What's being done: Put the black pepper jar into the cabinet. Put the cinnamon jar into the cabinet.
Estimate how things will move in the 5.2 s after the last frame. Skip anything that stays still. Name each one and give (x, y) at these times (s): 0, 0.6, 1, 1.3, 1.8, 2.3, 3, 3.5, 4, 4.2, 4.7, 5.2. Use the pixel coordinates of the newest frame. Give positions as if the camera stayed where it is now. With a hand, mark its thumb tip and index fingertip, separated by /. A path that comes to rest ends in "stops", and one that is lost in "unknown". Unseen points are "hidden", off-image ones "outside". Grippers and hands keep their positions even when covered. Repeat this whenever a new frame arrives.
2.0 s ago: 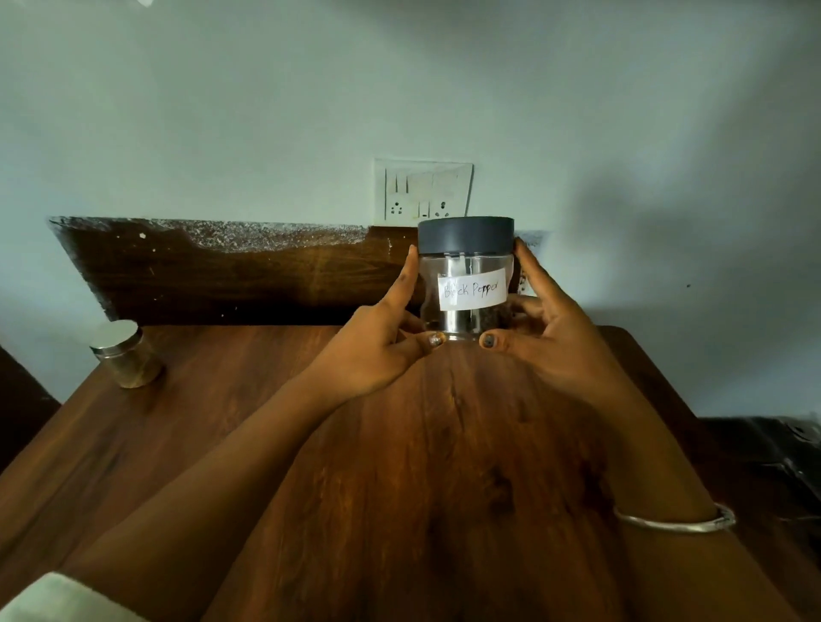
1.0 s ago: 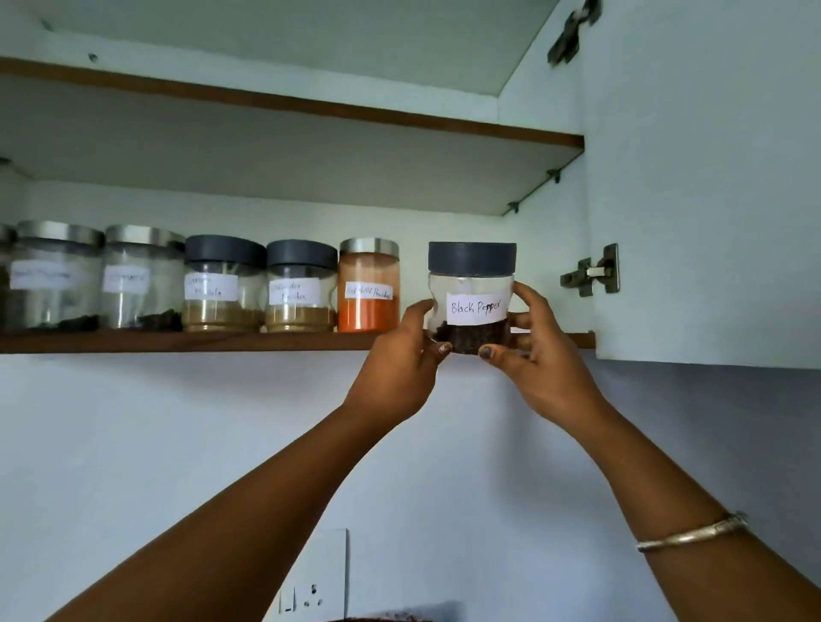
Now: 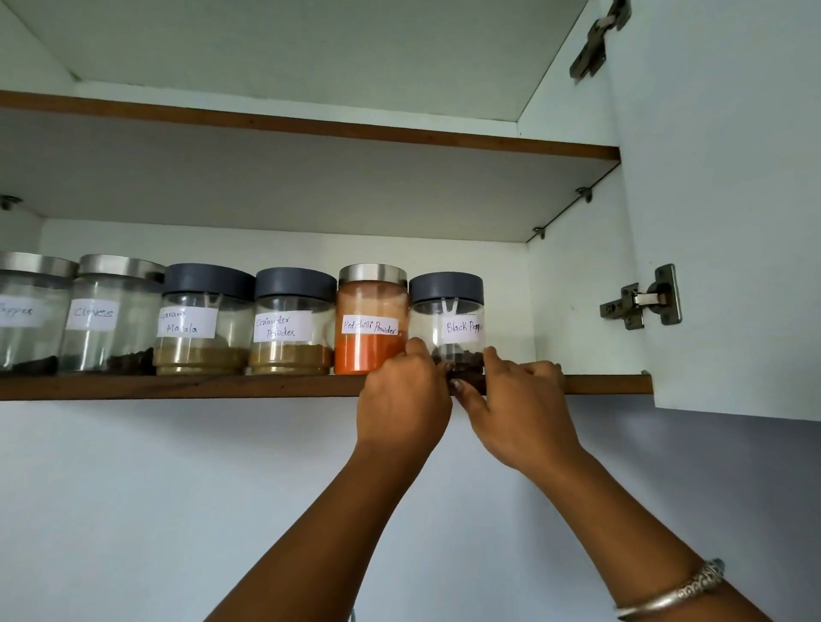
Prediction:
left hand: (446, 349)/(426, 341) (435, 387)/(431, 361) (416, 434)/(402, 357) (256, 556)/(257, 456) outside unknown
right hand: (451, 378)/(478, 362) (441, 397)/(479, 342) (392, 446)/(434, 355) (237, 567)/(278, 448) outside outside outside outside outside unknown

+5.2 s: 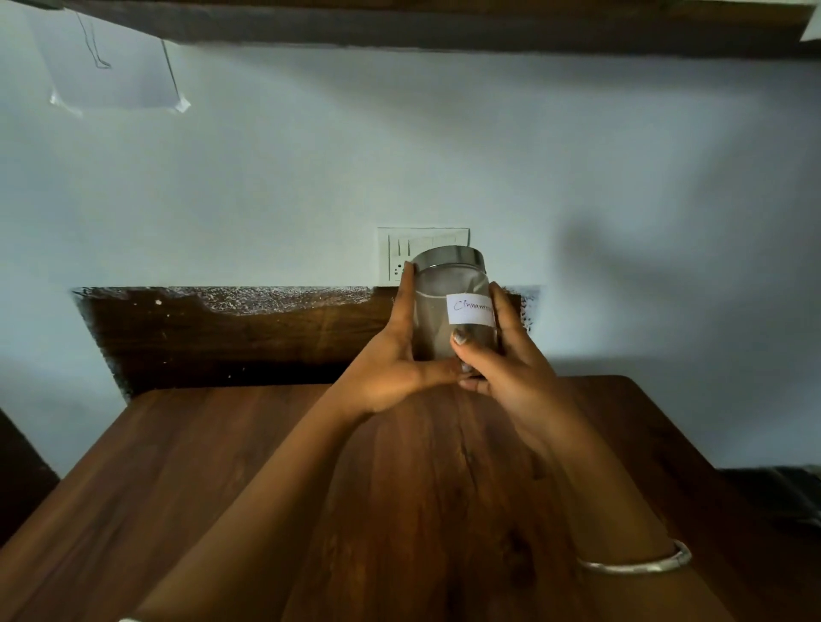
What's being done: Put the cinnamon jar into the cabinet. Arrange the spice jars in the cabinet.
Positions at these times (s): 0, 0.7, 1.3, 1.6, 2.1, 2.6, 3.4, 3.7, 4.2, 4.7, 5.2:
cinnamon jar with steel lid: (453, 305) (474, 289) (619, 156) (726, 44) outside outside outside outside outside outside hidden
left hand: (460, 369)/(410, 265) (472, 356)/(432, 237) (594, 221)/(573, 117) (686, 114)/(675, 2) outside (720, 1)/outside (694, 43)/outside (688, 46)/outside (619, 64)/outside (344, 37)/outside outside
right hand: (450, 334)/(478, 275) (487, 358)/(512, 264) (604, 225)/(667, 140) (694, 119)/(754, 60) (732, 1)/outside outside (709, 1)/outside (710, 20)/outside (620, 32)/outside (330, 17)/outside outside

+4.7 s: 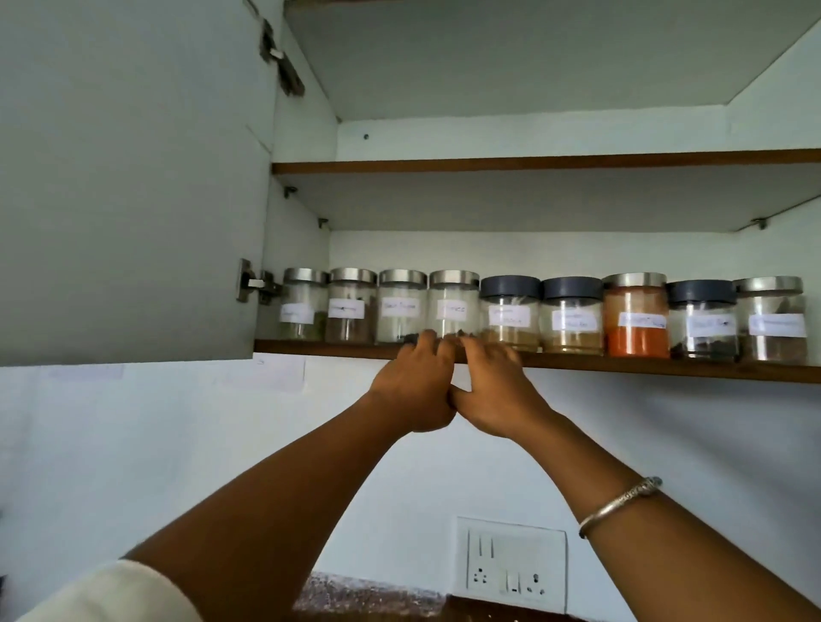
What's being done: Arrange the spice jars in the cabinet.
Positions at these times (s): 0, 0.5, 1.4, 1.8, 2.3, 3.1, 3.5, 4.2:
steel-lid jar of green fennel: (303, 305) (303, 305) (320, 317) (334, 322) (341, 320) (335, 313) stops
steel-lid jar of brown spice: (350, 307) (350, 307) (352, 314) (363, 319) (366, 319) stops
left hand: (448, 395)/(454, 331) (285, 353)/(292, 307) (323, 285)/(321, 283) (341, 296)/(339, 291) (336, 305)/(344, 298) (331, 300)/(333, 281) (360, 277)/(358, 275) (403, 277)/(405, 266)
right hand: (439, 387)/(454, 334) (317, 353)/(337, 325) (348, 284)/(349, 284) (350, 293)/(356, 292) (351, 299)/(359, 297) (337, 284)/(342, 274) (363, 258)/(363, 245) (434, 280)/(440, 274)

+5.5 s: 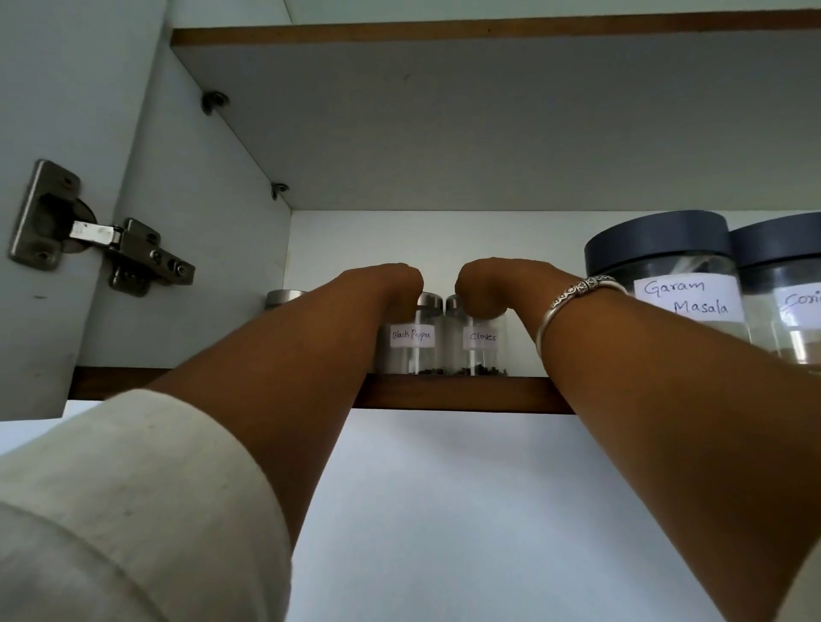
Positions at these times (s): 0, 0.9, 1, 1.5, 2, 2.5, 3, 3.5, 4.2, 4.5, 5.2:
garam masala jar with grey lid: (670, 295) (670, 295) (670, 295) (674, 304) (602, 326) (552, 342) (554, 342) (561, 334) stops
coriander powder jar with grey lid: (785, 295) (785, 295) (785, 295) (760, 316) (684, 331) (623, 343) (627, 343) (644, 339) stops
left hand: (400, 307)/(403, 301) (488, 287)/(484, 257) (541, 264)/(535, 236) (715, 230)/(679, 227) (612, 269)/(599, 276) (549, 306)/(550, 307) (563, 309)/(571, 293) (614, 324)/(602, 284) outside outside outside
right hand: (471, 303)/(475, 312) (498, 253)/(481, 232) (542, 228)/(521, 216) (806, 225)/(774, 218) (706, 268)/(708, 266) (624, 303)/(636, 300) (626, 308)/(645, 311) (623, 300)/(608, 274) outside outside outside

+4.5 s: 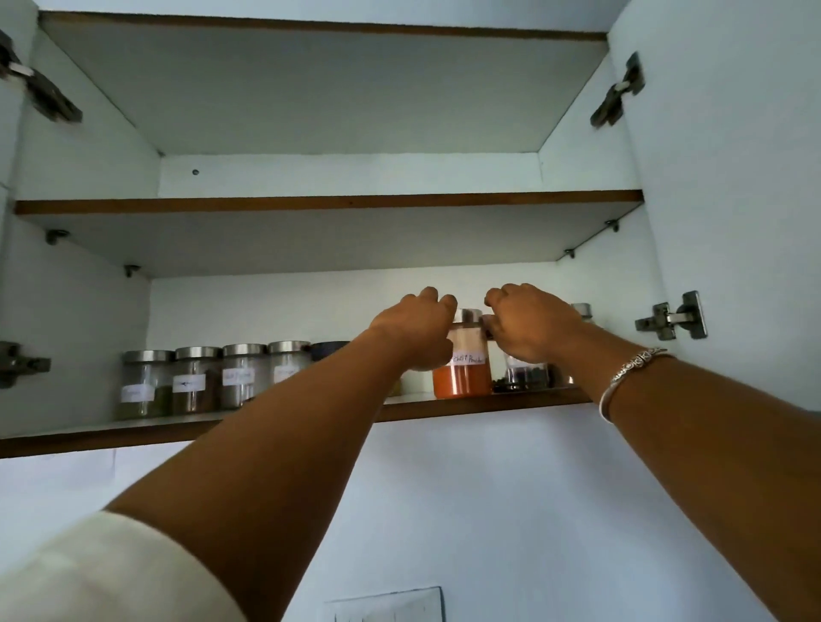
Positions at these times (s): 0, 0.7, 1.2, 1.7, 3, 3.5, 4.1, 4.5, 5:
black pepper jar with grey lid: (523, 362) (505, 355) (480, 360) (468, 363) (470, 367) stops
cinnamon jar with steel lid: (577, 339) (577, 339) (577, 339) (577, 339) (577, 339) (577, 339) (536, 352) (516, 356) (510, 358)
red chilli powder jar with steel lid: (460, 355) (450, 357) (432, 361) (424, 364) stops
left hand: (449, 340)/(453, 298) (451, 320)/(460, 304) (431, 333)/(438, 323) (427, 343)/(430, 326) (446, 334)/(445, 312) (476, 357)/(465, 372) (480, 373)/(465, 395) stops
right hand: (480, 319)/(487, 301) (502, 332)/(496, 322) (477, 339)/(482, 340) (468, 345)/(469, 348) (461, 348)/(451, 331) (523, 303)/(522, 291) (544, 326)/(532, 317) (522, 330)/(521, 335) (519, 338)/(510, 339)

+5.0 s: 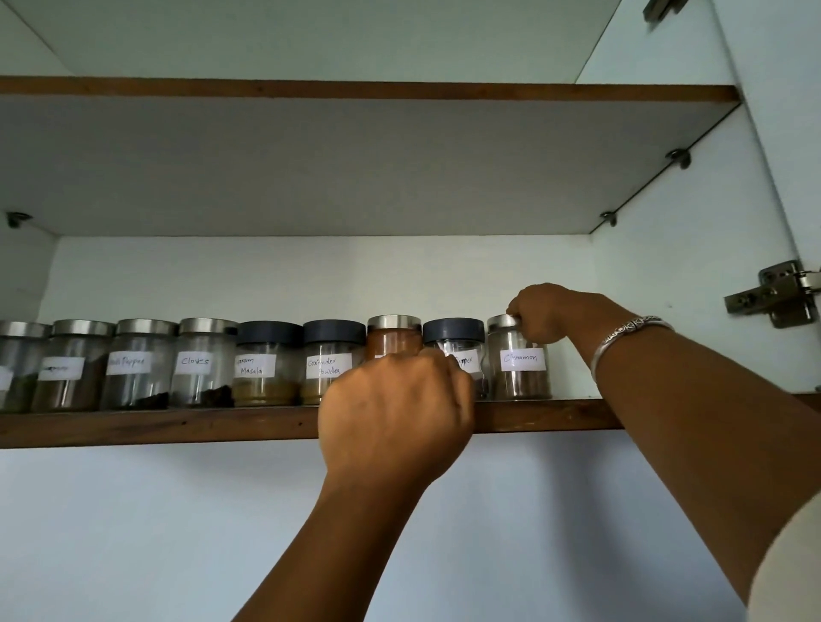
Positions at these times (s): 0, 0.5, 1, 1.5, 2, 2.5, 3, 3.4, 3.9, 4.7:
cinnamon jar with steel lid: (518, 358) (515, 357) (511, 354) (506, 351) (501, 348) (501, 348) (501, 348) (501, 348) (501, 348) hidden
left hand: (442, 362)/(424, 402) (442, 360)/(424, 400) (445, 370)/(421, 410) (447, 370)/(424, 407) (211, 361)/(207, 403) outside outside outside outside outside
right hand: (533, 331)/(521, 333) (532, 335)/(527, 336) (451, 346)/(441, 338) (443, 353)/(428, 324) (330, 368)/(322, 334) (248, 355)/(252, 338) (258, 346)/(262, 303) (306, 337)/(312, 324) (287, 350)/(295, 310) (51, 346)/(72, 340)

